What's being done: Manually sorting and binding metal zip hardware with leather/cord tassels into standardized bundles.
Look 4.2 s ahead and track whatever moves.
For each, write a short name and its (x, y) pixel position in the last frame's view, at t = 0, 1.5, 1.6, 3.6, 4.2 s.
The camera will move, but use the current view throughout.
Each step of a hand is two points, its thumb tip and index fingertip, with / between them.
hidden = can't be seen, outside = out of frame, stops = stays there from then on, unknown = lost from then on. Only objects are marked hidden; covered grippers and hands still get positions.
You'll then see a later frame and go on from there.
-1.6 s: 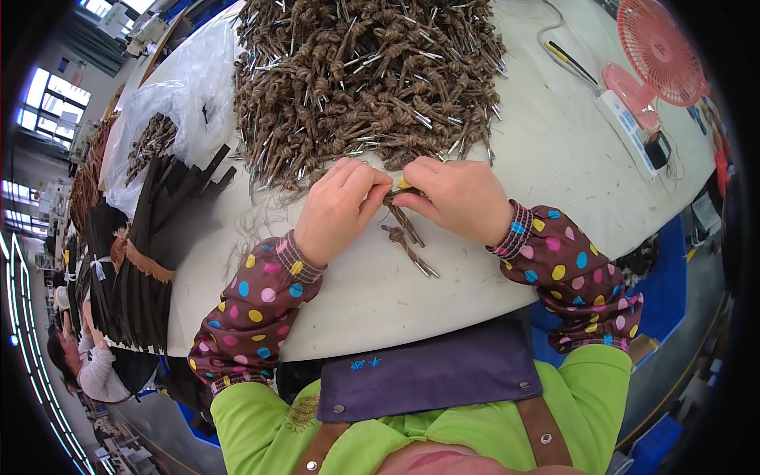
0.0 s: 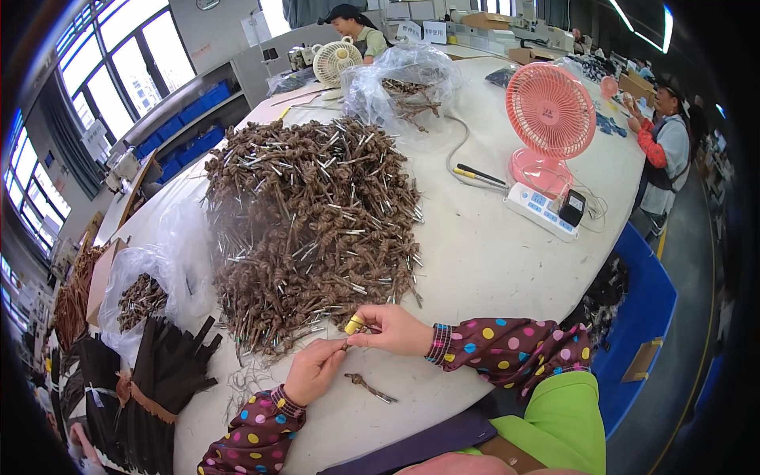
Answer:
brown knotted cord tassel with metal tips: (346, 346) (347, 349) (351, 346) (360, 342) (352, 343)
pink thread snips with string: (369, 329) (369, 333) (372, 328) (404, 322) (404, 322)

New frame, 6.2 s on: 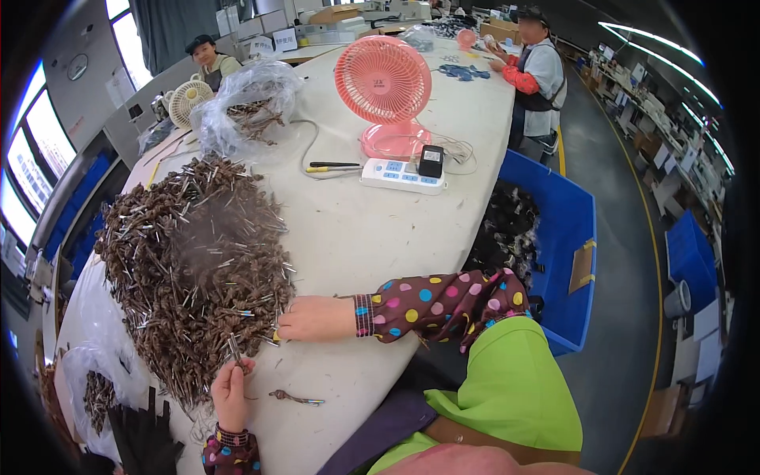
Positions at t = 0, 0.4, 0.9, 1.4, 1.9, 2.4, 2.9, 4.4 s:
brown knotted cord tassel with metal tips: (235, 354) (229, 338) (245, 344) (249, 344) (256, 346) (258, 350) (260, 345) (263, 352)
pink thread snips with string: hidden hidden hidden hidden (414, 183) (458, 221) (370, 254) (319, 268)
left hand: (237, 367)/(245, 361) (228, 351)/(241, 345) (244, 357)/(255, 354) (248, 359)/(259, 356) (254, 359)/(263, 353) (256, 363)/(266, 358) (258, 360)/(268, 354) (260, 366)/(268, 360)
right hand: (300, 338)/(295, 331) (255, 311)/(246, 310) (282, 318)/(277, 316) (281, 331)/(272, 325) (391, 172)/(409, 127) (434, 199)/(465, 151) (351, 243)/(349, 192) (295, 258)/(287, 207)

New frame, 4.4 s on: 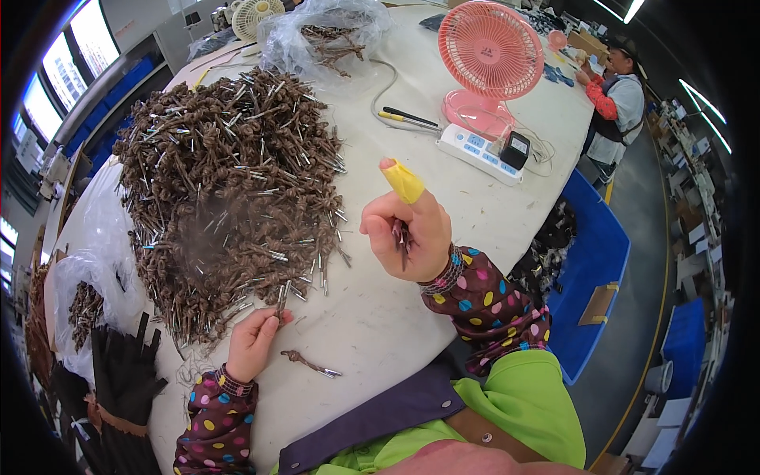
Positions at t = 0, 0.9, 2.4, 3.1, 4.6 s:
brown knotted cord tassel with metal tips: (281, 304) (288, 308) (289, 310) (284, 307) (293, 315)
pink thread snips with string: (403, 241) (319, 321) (316, 313) (302, 308) (308, 306)
right hand: (370, 218)/(387, 155) (325, 315)/(304, 306) (323, 313)/(299, 300) (307, 311)/(290, 290) (307, 316)/(290, 292)

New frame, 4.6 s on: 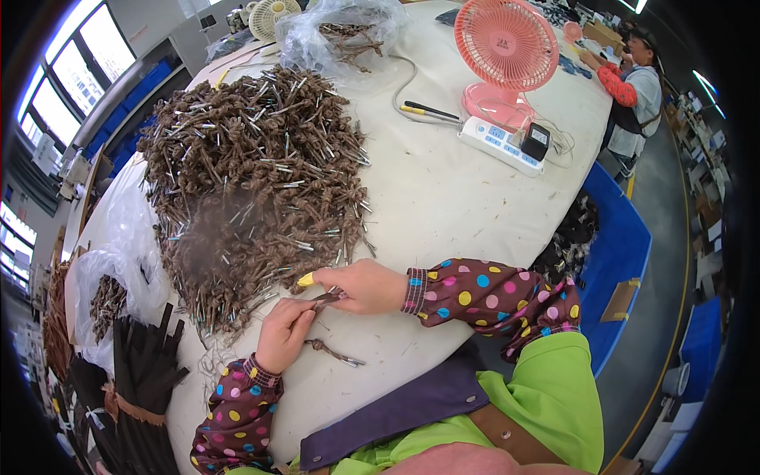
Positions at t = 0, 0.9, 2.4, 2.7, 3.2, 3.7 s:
left hand: (311, 314)/(314, 306) (312, 315)/(315, 305) (255, 304)/(255, 299) (252, 301)/(255, 293) (298, 313)/(307, 299) unknown

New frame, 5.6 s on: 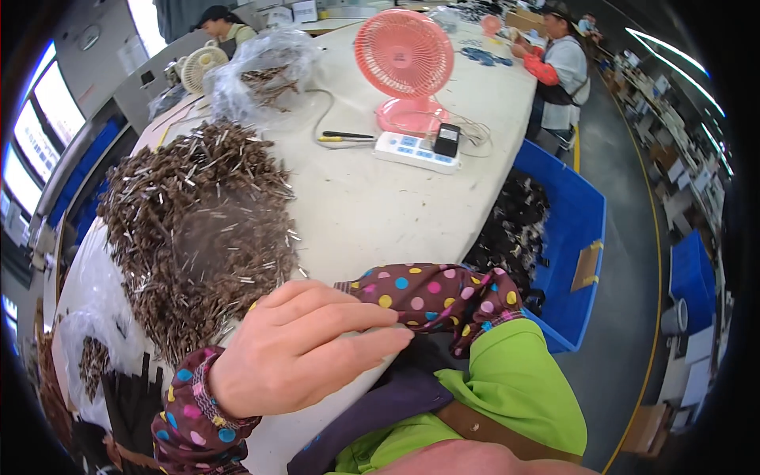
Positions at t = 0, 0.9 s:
left hand: (374, 353)/(397, 336) (255, 317)/(242, 290)
right hand: (268, 303)/(262, 287) (275, 267)/(270, 257)

